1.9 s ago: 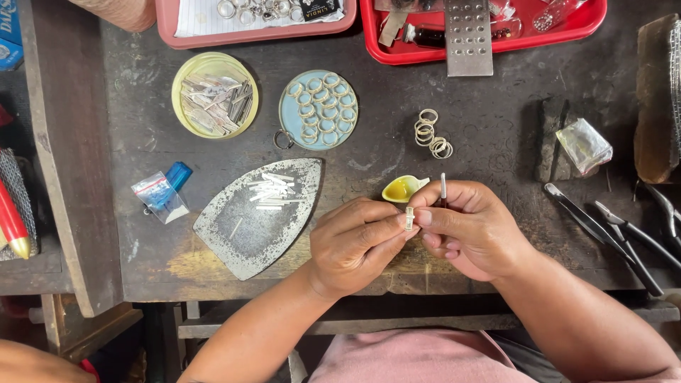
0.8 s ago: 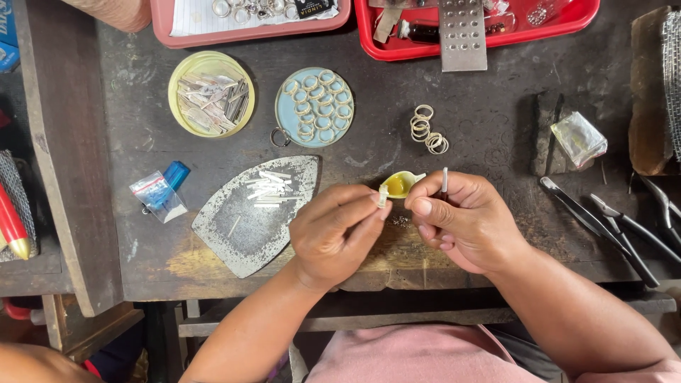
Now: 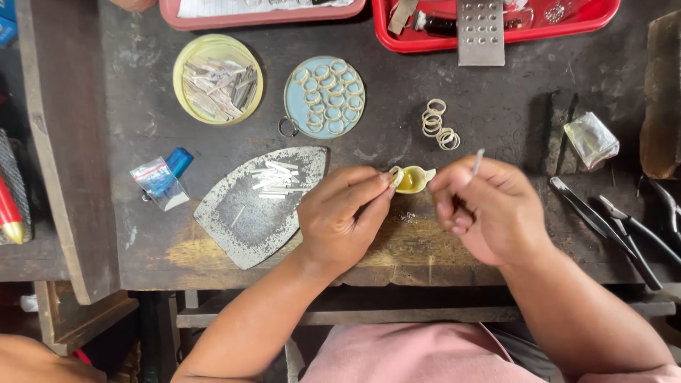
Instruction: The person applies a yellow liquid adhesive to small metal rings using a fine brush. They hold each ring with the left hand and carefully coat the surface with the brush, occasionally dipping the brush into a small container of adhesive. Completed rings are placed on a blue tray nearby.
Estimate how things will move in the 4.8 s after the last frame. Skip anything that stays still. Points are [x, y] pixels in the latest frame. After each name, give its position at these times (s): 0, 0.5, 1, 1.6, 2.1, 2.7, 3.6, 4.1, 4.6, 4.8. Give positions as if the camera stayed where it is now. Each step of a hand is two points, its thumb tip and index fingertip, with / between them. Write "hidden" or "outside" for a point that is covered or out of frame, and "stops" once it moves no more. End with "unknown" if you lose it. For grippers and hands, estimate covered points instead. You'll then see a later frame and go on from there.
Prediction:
silver metal ring: [395, 178] [385, 178] [388, 176] [387, 172] [389, 177] [395, 190] [397, 245] stops
fine brush with brown and silver handle: [468, 181] [482, 198] [468, 179] [461, 179] [460, 182] [479, 185] [458, 235] [455, 237] [460, 236] [461, 234]
left hand: [390, 184]/[393, 181] [383, 185]/[382, 186] [385, 183]/[384, 185] [385, 181]/[384, 178] [384, 184]/[385, 181] [385, 194]/[391, 189] [387, 243]/[394, 252] [387, 243]/[392, 252] [386, 242]/[394, 243] [388, 242]/[394, 243]
right hand: [455, 178]/[436, 186] [499, 197]/[479, 192] [464, 178]/[470, 172] [455, 176]/[460, 175] [454, 179]/[460, 178] [476, 181]/[474, 181] [461, 235]/[459, 228] stops

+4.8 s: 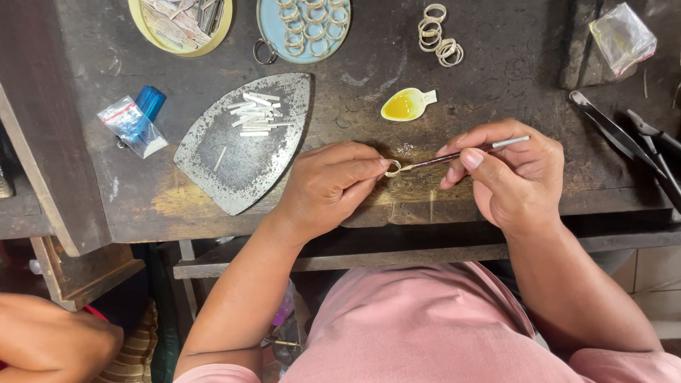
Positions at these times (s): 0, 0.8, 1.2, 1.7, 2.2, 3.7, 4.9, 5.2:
silver metal ring: [392, 168] [388, 162] [384, 158] stops
fine brush with brown and silver handle: [465, 152] [473, 150] [478, 147] [462, 140] [467, 142] [454, 146] stops
left hand: [383, 168]/[388, 168] [383, 167]/[382, 170] [381, 162]/[380, 168] [383, 162]/[376, 164] [382, 158]/[377, 165] [374, 158]/[379, 157] stops
right hand: [463, 152]/[458, 145] [474, 146]/[468, 149] [480, 143]/[476, 140] [457, 137]/[457, 134] [466, 138]/[463, 135] [454, 145]/[452, 148] [460, 142]/[489, 180] [462, 145]/[486, 160]

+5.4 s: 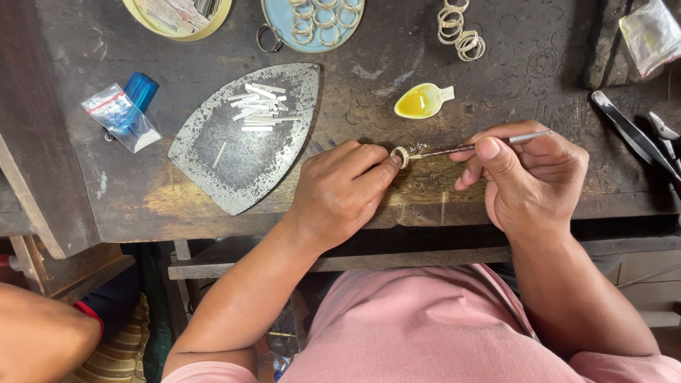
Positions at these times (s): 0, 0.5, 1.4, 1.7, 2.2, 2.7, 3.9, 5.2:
right hand: [484, 144]/[515, 178] [482, 149]/[486, 176] [483, 148]/[477, 146] stops

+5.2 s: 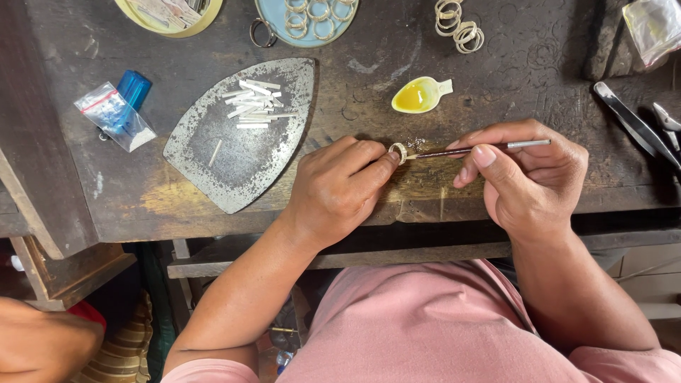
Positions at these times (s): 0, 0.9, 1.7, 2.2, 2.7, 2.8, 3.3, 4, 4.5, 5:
fine brush with brown and silver handle: [478, 149] [478, 151] [492, 136] [484, 137] [491, 150] [485, 150] [477, 154] stops
right hand: [475, 148]/[473, 141] [476, 148]/[474, 140] [489, 131]/[487, 130] [481, 131]/[481, 130] [491, 145]/[486, 144] [485, 148]/[482, 141] [472, 156]/[473, 144] stops

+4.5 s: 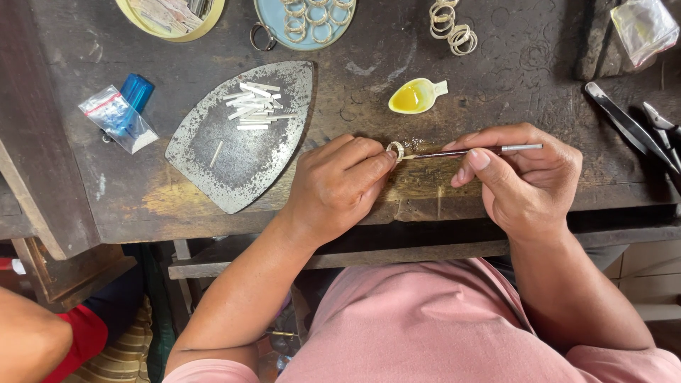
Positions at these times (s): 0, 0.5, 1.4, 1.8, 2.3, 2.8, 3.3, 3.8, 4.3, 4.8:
fine brush with brown and silver handle: [471, 152] [472, 153] [472, 153] [472, 152] [471, 153] [473, 152] [472, 153] [472, 153] [473, 152] [489, 145]
right hand: [470, 152]/[468, 143] [469, 152]/[469, 143] [470, 152]/[469, 143] [470, 151]/[470, 144] [470, 153]/[468, 144] [471, 151]/[470, 144] [470, 152]/[468, 145] [469, 153]/[468, 146] [469, 151]/[469, 144] [494, 141]/[485, 141]

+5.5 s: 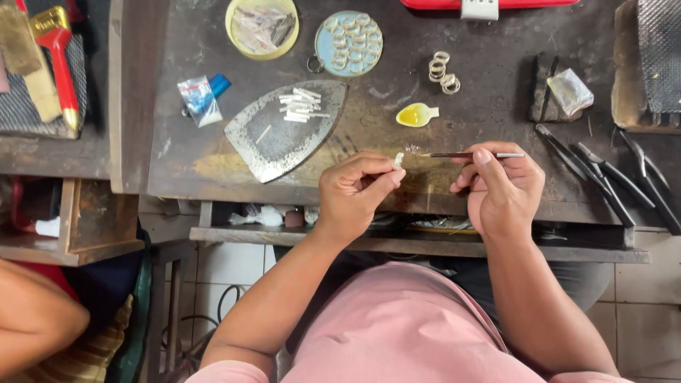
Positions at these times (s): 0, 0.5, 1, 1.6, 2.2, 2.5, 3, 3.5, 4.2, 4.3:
silver metal ring: [398, 161] [406, 181] [405, 182] [423, 201] [431, 202] [428, 199] [405, 129] stops
fine brush with brown and silver handle: [472, 155] [478, 192] [472, 207] [460, 203] [468, 199] [462, 195] [527, 94] [467, 95] [460, 97] [459, 98]
left hand: [402, 175]/[397, 167] [409, 195]/[402, 184] [401, 194]/[402, 183] [425, 213]/[419, 200] [420, 205]/[422, 182] [423, 201]/[422, 175] [403, 123]/[411, 120] [398, 124]/[403, 121] stops
right hand: [477, 153]/[474, 154] [490, 190]/[476, 190] [478, 198]/[456, 198] [430, 207]/[427, 201] [429, 193]/[427, 193] [430, 184]/[424, 187] [529, 77]/[494, 80] [461, 93]/[462, 91] [453, 92]/[455, 93] [453, 94]/[455, 94]

